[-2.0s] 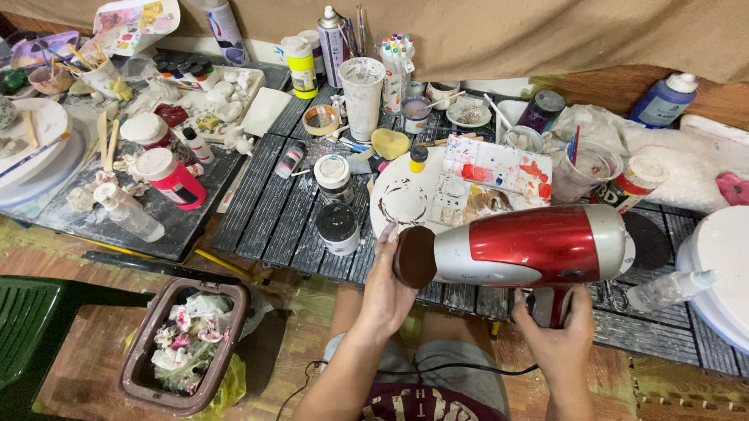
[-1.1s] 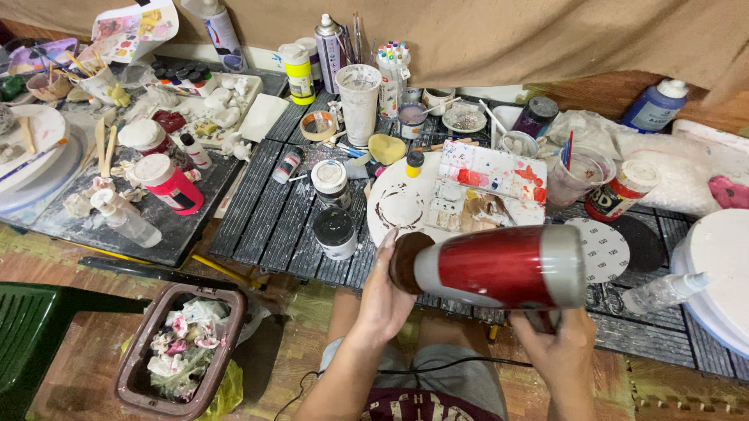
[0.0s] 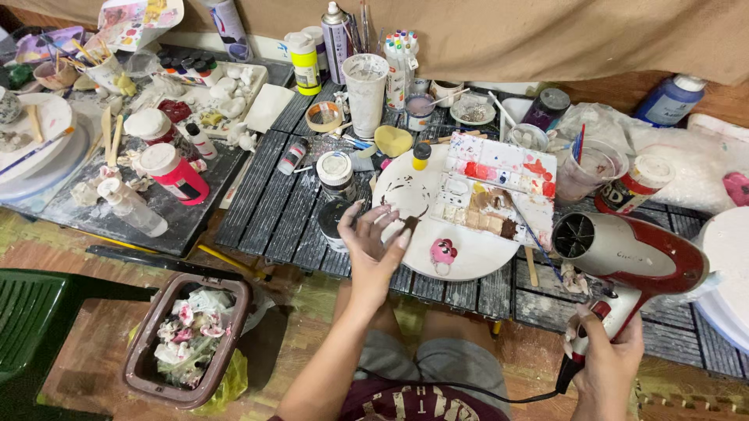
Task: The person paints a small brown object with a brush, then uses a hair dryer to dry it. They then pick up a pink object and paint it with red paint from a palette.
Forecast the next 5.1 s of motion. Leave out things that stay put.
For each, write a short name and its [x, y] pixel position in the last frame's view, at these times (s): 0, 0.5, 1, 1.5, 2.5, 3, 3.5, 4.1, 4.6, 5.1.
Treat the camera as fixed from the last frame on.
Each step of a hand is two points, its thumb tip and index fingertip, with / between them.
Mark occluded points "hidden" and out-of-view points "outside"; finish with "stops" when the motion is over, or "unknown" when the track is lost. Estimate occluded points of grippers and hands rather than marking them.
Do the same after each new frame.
red and silver hair dryer: [632, 257] [632, 261] [587, 236] [287, 172] [261, 188] stops
round brown clay dish: [398, 233] [403, 239] [372, 231] [237, 269] [335, 231] [436, 251] [523, 255] [502, 270] [496, 266] [495, 262]
left hand: [405, 239]/[361, 205] [424, 253]/[403, 220] [379, 232]/[333, 200] [191, 274]/[221, 247] [338, 238]/[292, 212] [457, 262]/[404, 210] [454, 253]/[436, 212] [465, 275]/[478, 238] [469, 289]/[473, 239] [480, 294]/[478, 244]
right hand: [582, 309]/[606, 299] [583, 312]/[607, 305] [547, 299]/[569, 283] [301, 238]/[317, 198] [346, 292]/[368, 216] [423, 291]/[469, 227] [526, 283]/[555, 229] [479, 299]/[540, 250] [475, 298]/[537, 245] [473, 290]/[534, 254]

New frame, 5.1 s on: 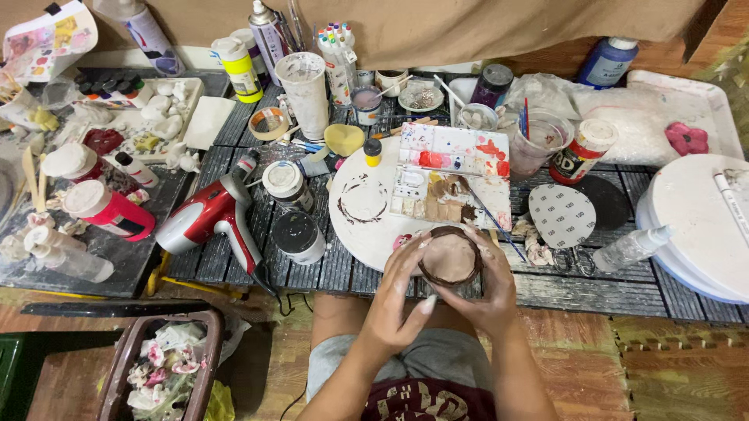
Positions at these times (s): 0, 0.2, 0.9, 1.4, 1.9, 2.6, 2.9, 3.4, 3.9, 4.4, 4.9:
round brown clay dish: [448, 257] [448, 258] [481, 263] [639, 300] [710, 246] [693, 230] stops
small pink clay figurine: [403, 242] [403, 242] [403, 242] [403, 242] [403, 242] [403, 242] [403, 242] [403, 242] [403, 246] [402, 248] [417, 255]
left hand: [433, 297]/[425, 245] [462, 301]/[425, 234] [483, 299]/[489, 232] [563, 311]/[576, 239] [550, 289]/[566, 259] [494, 277]/[506, 254] [404, 254]/[403, 236] [395, 273]/[376, 237] [392, 283]/[362, 230] [374, 281]/[348, 239] [415, 294]/[395, 240]
right hand: [433, 288]/[481, 247] [434, 288]/[482, 254] [460, 284]/[521, 248] [597, 300]/outside [678, 245]/outside [732, 227]/outside [677, 273]/[692, 271] [487, 266]/[498, 244] [404, 262]/[400, 225] [406, 267]/[404, 234] [435, 247]/[420, 241]

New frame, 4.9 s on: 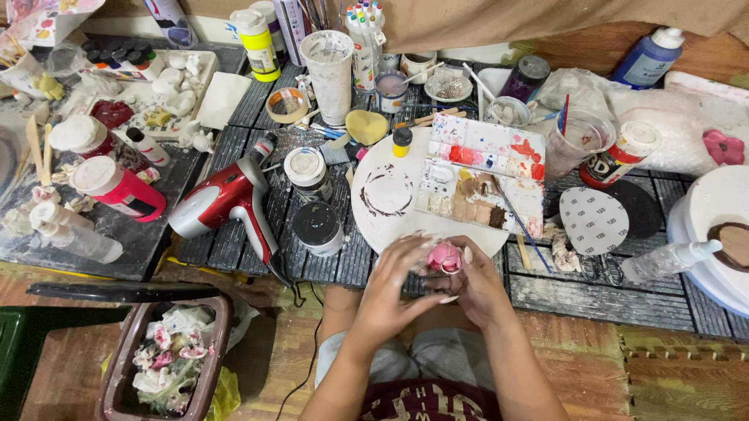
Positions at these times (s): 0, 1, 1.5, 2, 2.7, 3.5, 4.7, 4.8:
small pink clay figurine: [444, 257] [436, 265] [427, 266] [421, 269] [433, 270] [440, 244] [455, 240] [455, 239]
blue-handled paintbrush: [522, 225] [522, 225] [522, 225] [522, 225] [522, 225] [528, 233] [584, 139] [591, 129]
left hand: [446, 302]/[430, 243] [427, 255]/[434, 243] [407, 230]/[417, 228] [400, 226]/[412, 228] [439, 289]/[433, 247] [443, 259]/[437, 226] [455, 259]/[452, 220] [455, 259]/[453, 220]
right hand: [465, 251]/[446, 243] [460, 250]/[431, 248] [452, 250]/[420, 253] [431, 268]/[411, 262] [444, 265]/[428, 257] [544, 261]/[548, 247] [597, 123]/[601, 123] [593, 128]/[599, 125]

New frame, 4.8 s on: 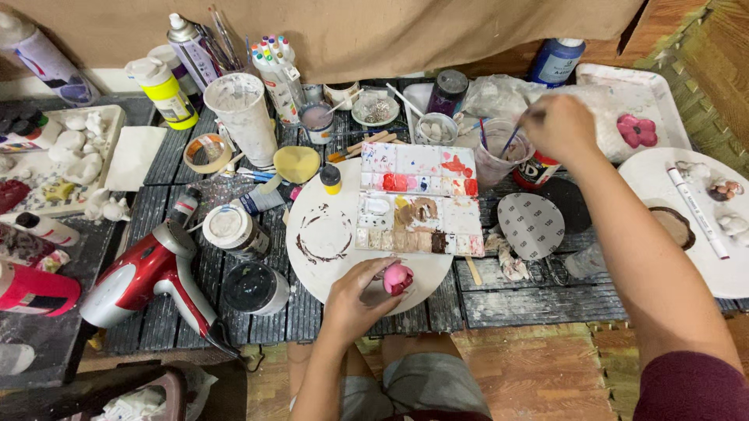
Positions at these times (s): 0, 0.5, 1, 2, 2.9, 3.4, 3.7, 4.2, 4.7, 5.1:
blue-handled paintbrush: [514, 136] [510, 146] [511, 138] [512, 140] [506, 143] [514, 142] [503, 135] [525, 116] [665, 147] [560, 285]
right hand: [515, 136]/[520, 132] [517, 131]/[519, 129] [520, 124]/[526, 123] [511, 136]/[515, 134] [515, 125]/[513, 132] [522, 122]/[523, 123] [505, 130]/[509, 132] [542, 93]/[547, 102] [669, 154]/[665, 155] [564, 279]/[566, 275]

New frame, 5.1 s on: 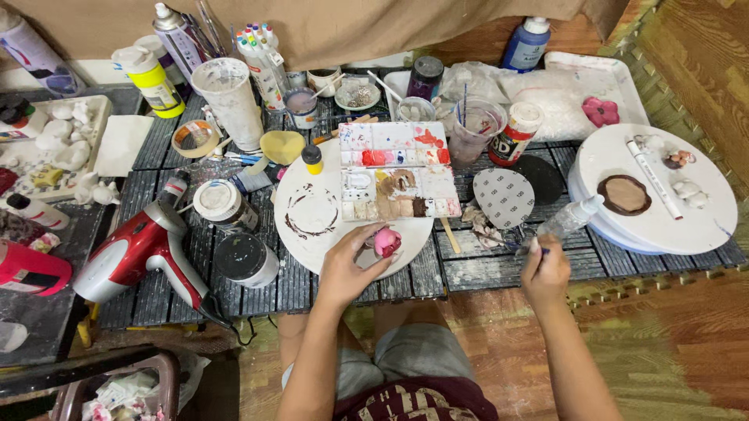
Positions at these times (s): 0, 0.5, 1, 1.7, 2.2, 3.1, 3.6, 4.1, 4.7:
blue-handled paintbrush: [532, 244] [535, 251] [516, 270] [511, 286] [514, 280] [512, 284] [532, 278] [518, 282] [529, 281]
right hand: [536, 239]/[538, 236] [552, 250]/[553, 251] [531, 289]/[531, 283] [521, 311]/[527, 309] [536, 312]/[530, 318] [527, 314]/[527, 307] [555, 310]/[555, 307] [543, 313]/[535, 319] [550, 305]/[548, 306]

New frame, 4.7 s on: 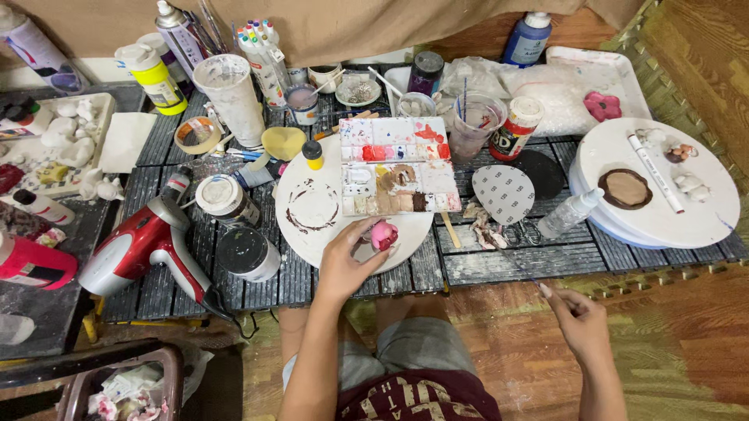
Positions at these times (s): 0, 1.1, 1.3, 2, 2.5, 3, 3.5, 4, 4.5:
small pink clay figurine: [383, 235] [377, 240] [364, 246] [359, 245] [360, 247] [355, 238] [347, 245] [347, 239] [347, 239]
blue-handled paintbrush: [529, 274] [544, 218] [525, 181] [490, 204] [490, 213] [519, 224] [550, 236] [526, 256] [514, 254]
left hand: [387, 252]/[377, 216] [383, 256]/[370, 221] [369, 259]/[355, 227] [360, 259]/[347, 227] [361, 260]/[348, 228] [356, 250]/[345, 223] [355, 258]/[345, 231] [479, 289]/[481, 262] [483, 237]/[469, 198]
right hand: [549, 297]/[548, 298] [579, 252]/[573, 254] [551, 215]/[541, 216] [523, 213]/[514, 214] [524, 211]/[510, 215] [555, 227]/[542, 228] [588, 244]/[570, 247] [545, 264]/[534, 262] [514, 260]/[512, 249]

